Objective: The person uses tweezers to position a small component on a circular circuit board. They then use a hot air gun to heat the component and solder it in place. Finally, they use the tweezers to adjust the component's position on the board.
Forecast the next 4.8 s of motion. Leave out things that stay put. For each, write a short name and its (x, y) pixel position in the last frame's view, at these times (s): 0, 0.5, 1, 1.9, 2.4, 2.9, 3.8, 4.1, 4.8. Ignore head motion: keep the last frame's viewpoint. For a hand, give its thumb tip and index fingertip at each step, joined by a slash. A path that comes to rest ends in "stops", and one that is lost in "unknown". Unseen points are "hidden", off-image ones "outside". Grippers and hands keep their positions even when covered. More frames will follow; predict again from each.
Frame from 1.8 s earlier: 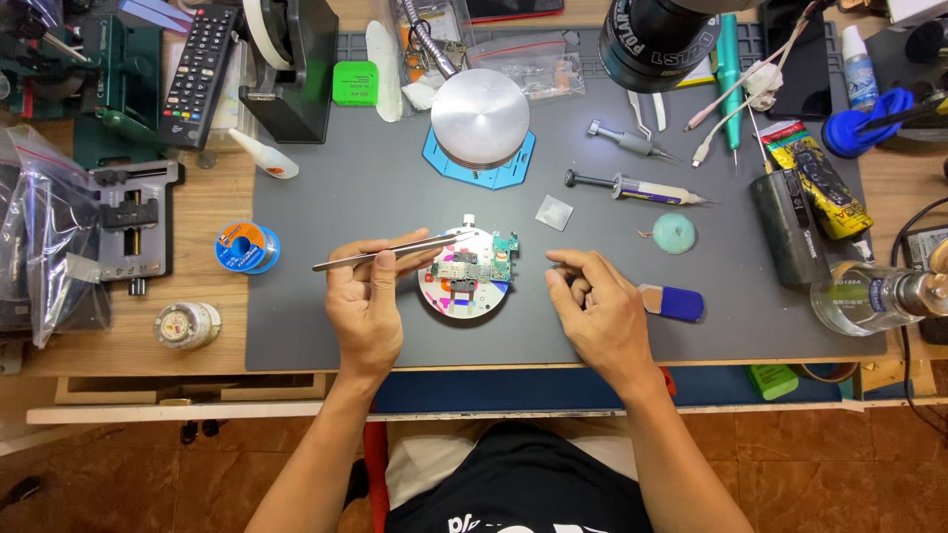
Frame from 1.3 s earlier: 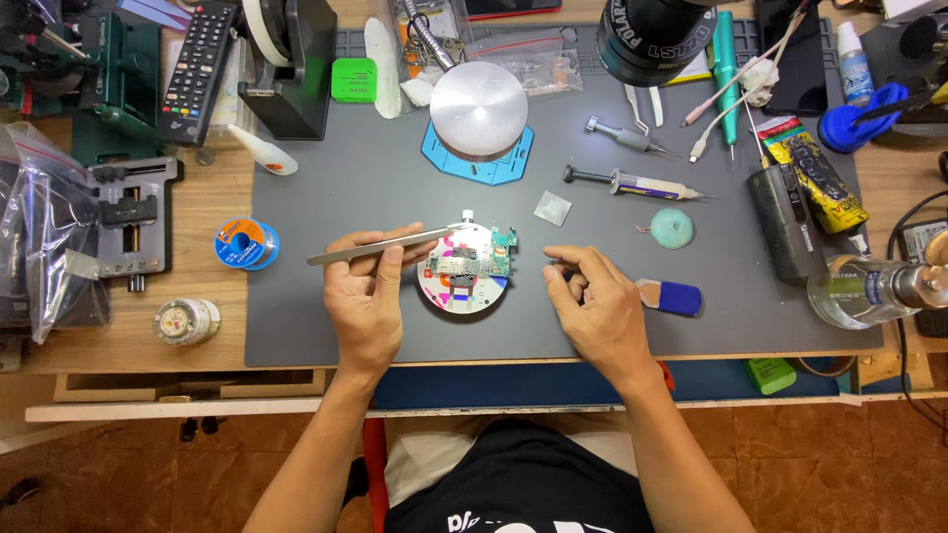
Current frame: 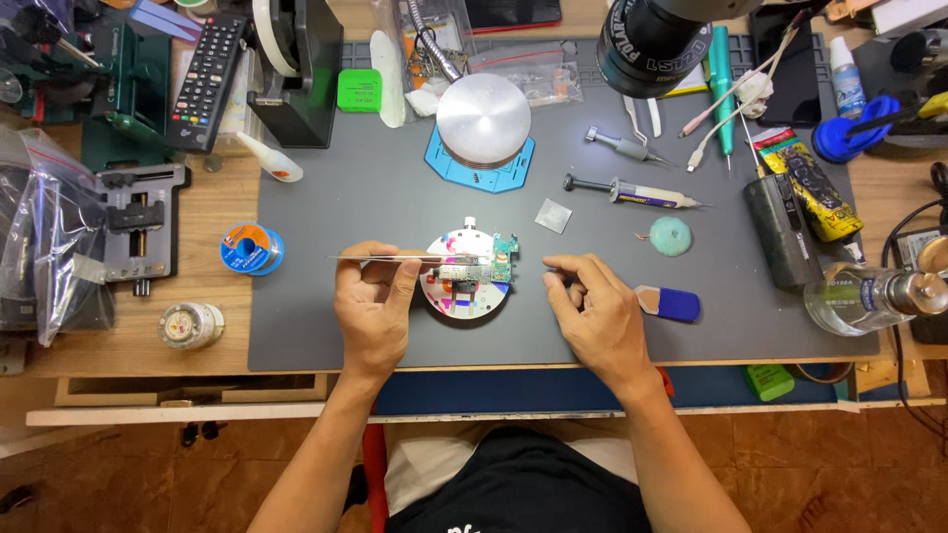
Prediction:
metal tweezers: (397, 258) (396, 255) (400, 254) (391, 255) (395, 257) (395, 258) (391, 258) (386, 266) (373, 266)
left hand: (415, 259)/(395, 248) (411, 258)/(390, 246) (405, 257)/(390, 245) (399, 258)/(385, 247) (397, 258)/(385, 246) (391, 258)/(385, 247) (382, 259)/(380, 248) (373, 268)/(369, 259) (366, 267)/(362, 258)
right hand: (552, 275)/(547, 263) (554, 275)/(550, 263) (557, 276)/(552, 265) (558, 277)/(548, 271) (559, 279)/(548, 272) (565, 279)/(552, 267) (575, 278)/(564, 253) stops

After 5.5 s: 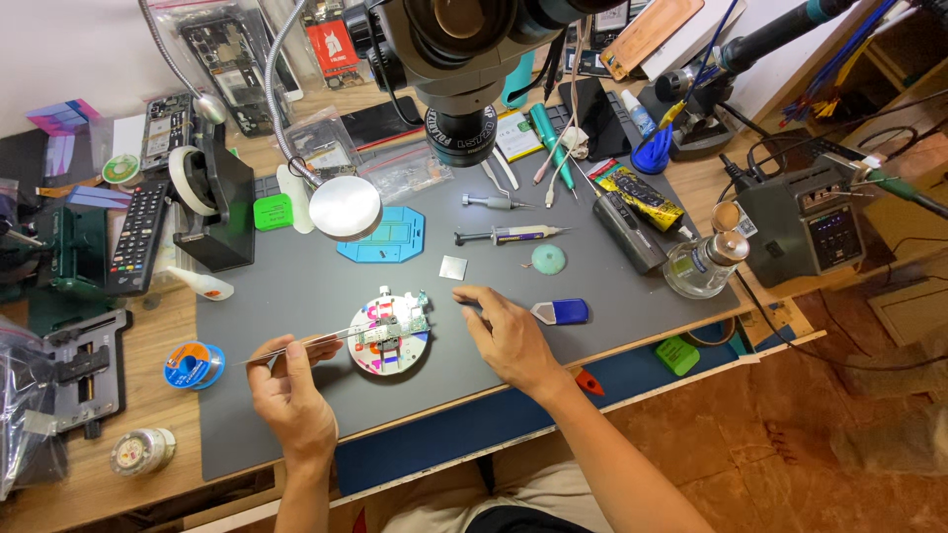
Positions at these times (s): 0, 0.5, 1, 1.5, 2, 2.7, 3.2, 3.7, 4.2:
right hand: (469, 313)/(457, 294) (469, 313)/(455, 295) (468, 313)/(454, 299) (464, 317)/(451, 308) stops

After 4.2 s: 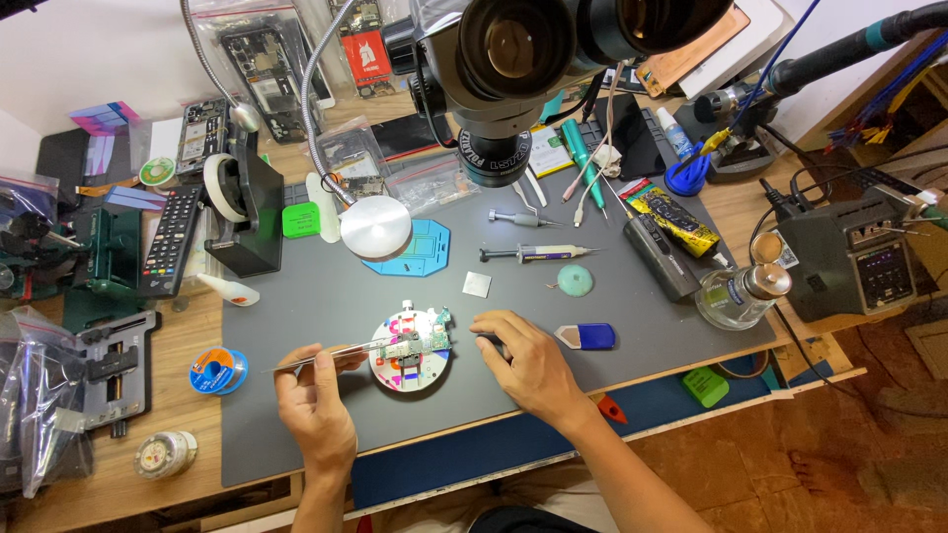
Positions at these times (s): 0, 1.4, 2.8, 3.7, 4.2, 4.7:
metal tweezers: (329, 355) (319, 355) (509, 345) stops
left hand: (321, 357)/(318, 349) (318, 360)/(315, 353) (382, 354)/(365, 324) (438, 388)/(377, 320) stops
right hand: (483, 343)/(474, 333) (509, 302)/(498, 290) (477, 329)/(473, 318) stops

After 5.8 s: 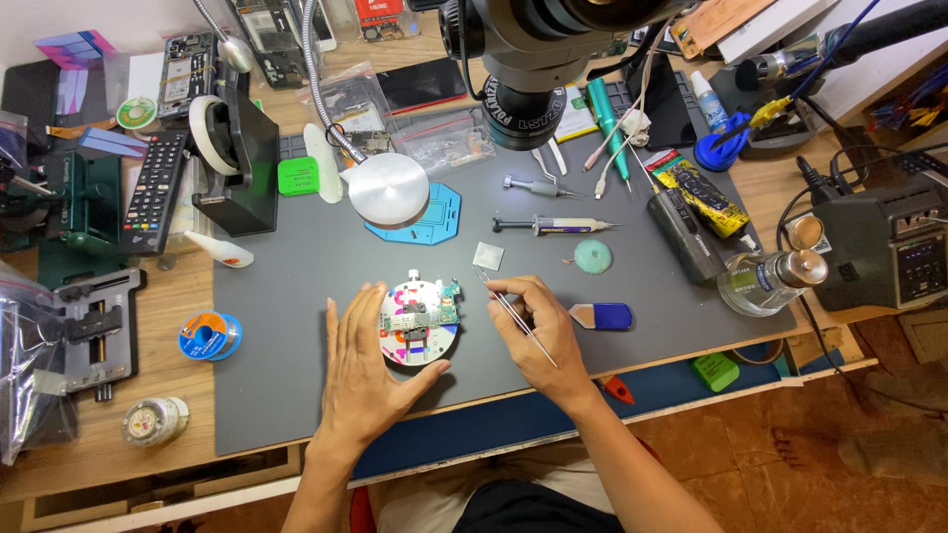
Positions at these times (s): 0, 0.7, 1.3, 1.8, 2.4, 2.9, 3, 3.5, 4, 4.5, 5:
metal tweezers: (520, 321) (532, 317) (558, 303) (532, 300) (533, 301) (531, 300) (531, 300) (537, 301) (539, 300) (554, 297) (553, 299)
right hand: (495, 308)/(487, 291) (508, 300)/(501, 286) (533, 292)/(527, 282) (507, 297)/(503, 284) (507, 298)/(503, 287) (508, 300)/(502, 288) (508, 300)/(502, 289) (513, 298)/(506, 287) (515, 296)/(507, 286) (532, 289)/(526, 280) (529, 289)/(524, 281)

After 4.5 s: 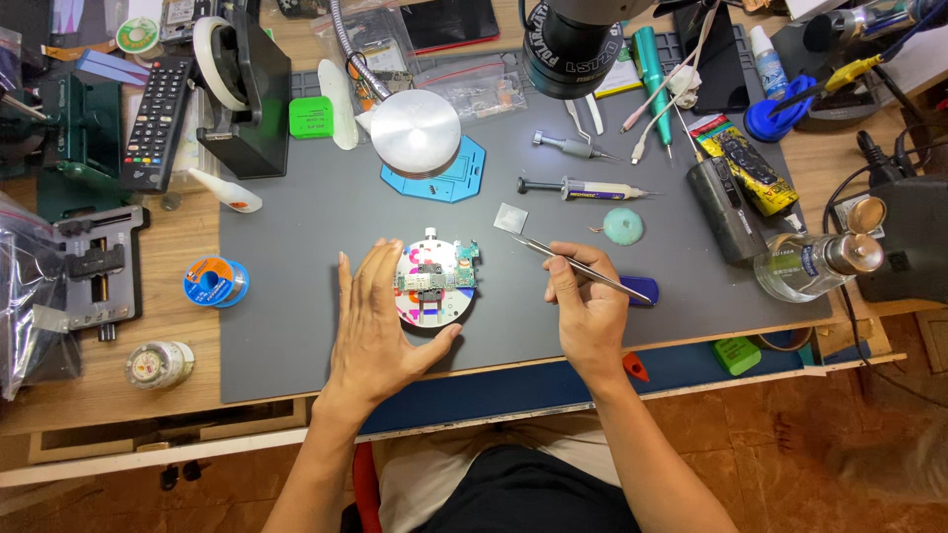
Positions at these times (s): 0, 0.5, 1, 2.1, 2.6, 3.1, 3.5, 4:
metal tweezers: (581, 268) (579, 270) (570, 273) stops
round colorful holder with clamped circuit board: (431, 283) (431, 283) (431, 283) (431, 283) (431, 283) (403, 268) stops
left hand: (459, 328)/(403, 248) (458, 329)/(402, 248) (458, 326)/(395, 244) (457, 326)/(400, 246) (455, 323)/(400, 248) (438, 301)/(372, 261) (438, 299)/(371, 262) (441, 305)/(377, 268)
right hand: (559, 258)/(552, 248) (555, 258)/(550, 249) (544, 262)/(538, 256) (533, 265)/(530, 252) (537, 262)/(534, 252) (544, 262)/(539, 252) stops

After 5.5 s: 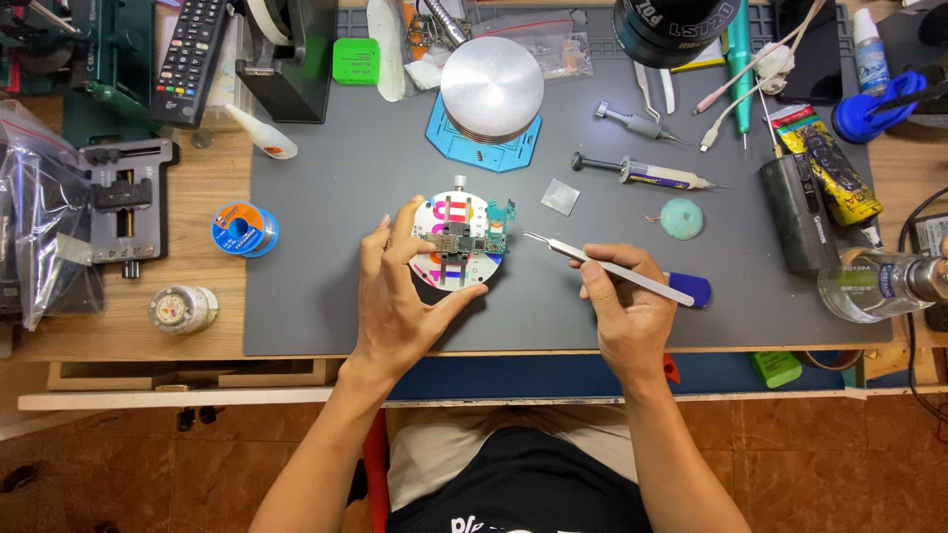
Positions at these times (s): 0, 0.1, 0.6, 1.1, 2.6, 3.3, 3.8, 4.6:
left hand: (485, 287)/(432, 250) (484, 286)/(430, 252) (482, 285)/(425, 256) (482, 284)/(423, 256) (478, 284)/(417, 264) (476, 279)/(406, 262) (481, 285)/(409, 263) (481, 286)/(415, 264)

